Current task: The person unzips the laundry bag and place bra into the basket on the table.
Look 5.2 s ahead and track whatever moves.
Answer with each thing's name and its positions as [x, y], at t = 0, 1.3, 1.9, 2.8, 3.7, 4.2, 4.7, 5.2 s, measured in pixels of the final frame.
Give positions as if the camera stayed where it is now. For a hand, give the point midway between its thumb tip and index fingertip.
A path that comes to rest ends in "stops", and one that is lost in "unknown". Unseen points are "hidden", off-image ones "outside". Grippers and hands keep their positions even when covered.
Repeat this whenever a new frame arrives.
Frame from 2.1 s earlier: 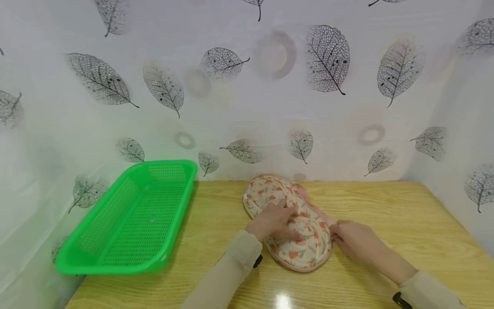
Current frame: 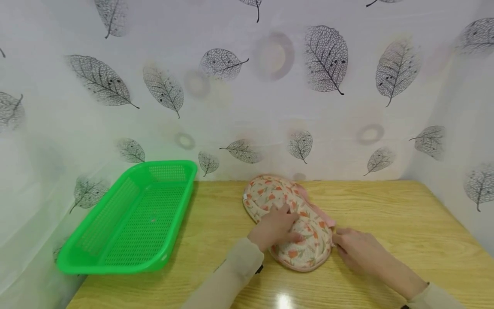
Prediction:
floral mesh laundry bag: [287, 223] [282, 225] [277, 222] stops
right hand: [337, 251] [339, 235] [331, 218] [337, 224] [337, 228] [339, 230] [339, 233] [339, 235]

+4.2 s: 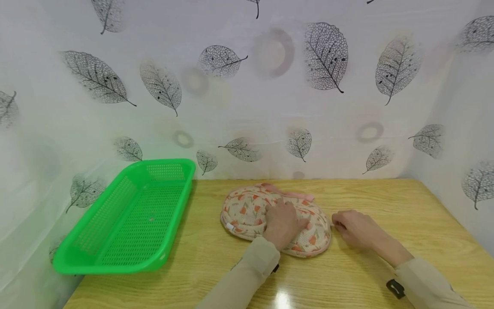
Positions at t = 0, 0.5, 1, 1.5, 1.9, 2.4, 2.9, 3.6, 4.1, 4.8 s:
right hand: [338, 229] [338, 232] [339, 233] [339, 235] [339, 235] [340, 236] [340, 238] [342, 240] stops

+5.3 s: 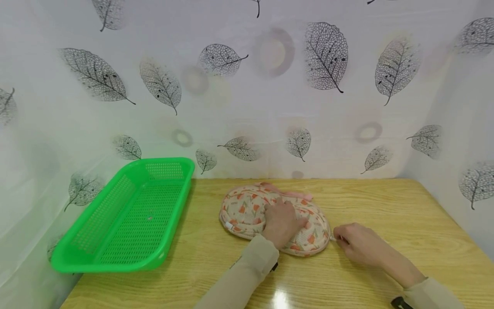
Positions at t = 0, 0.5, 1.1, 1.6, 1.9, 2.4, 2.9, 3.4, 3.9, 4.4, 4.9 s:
right hand: [339, 244] [339, 245] [339, 246] [338, 248] [337, 249] [337, 249] [337, 251] [337, 252] [333, 254] stops

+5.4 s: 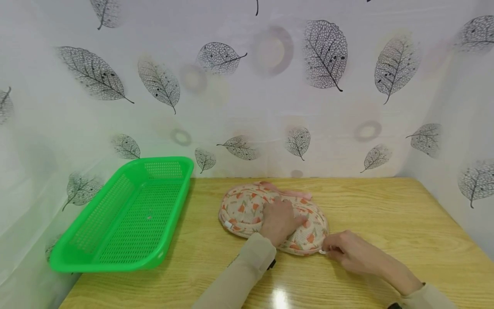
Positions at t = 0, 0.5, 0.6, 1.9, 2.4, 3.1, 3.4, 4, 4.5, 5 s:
right hand: [327, 257] [325, 258] [324, 258] [320, 261] [317, 261] [314, 261] [314, 261] [311, 262] [308, 262] [305, 261]

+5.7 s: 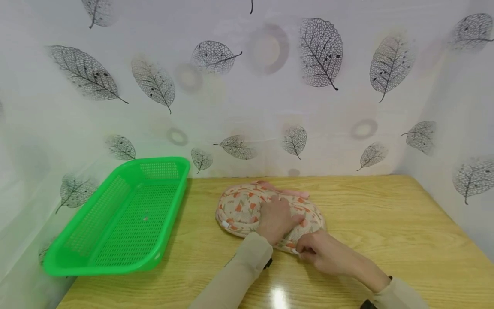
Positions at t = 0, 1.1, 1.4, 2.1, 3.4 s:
floral mesh laundry bag: [271, 218] [281, 223] [293, 227] stops
left hand: [293, 216] [300, 231] [297, 244] [313, 264] [305, 230]
right hand: [299, 260] [309, 268] [328, 263] [351, 258] [341, 263]

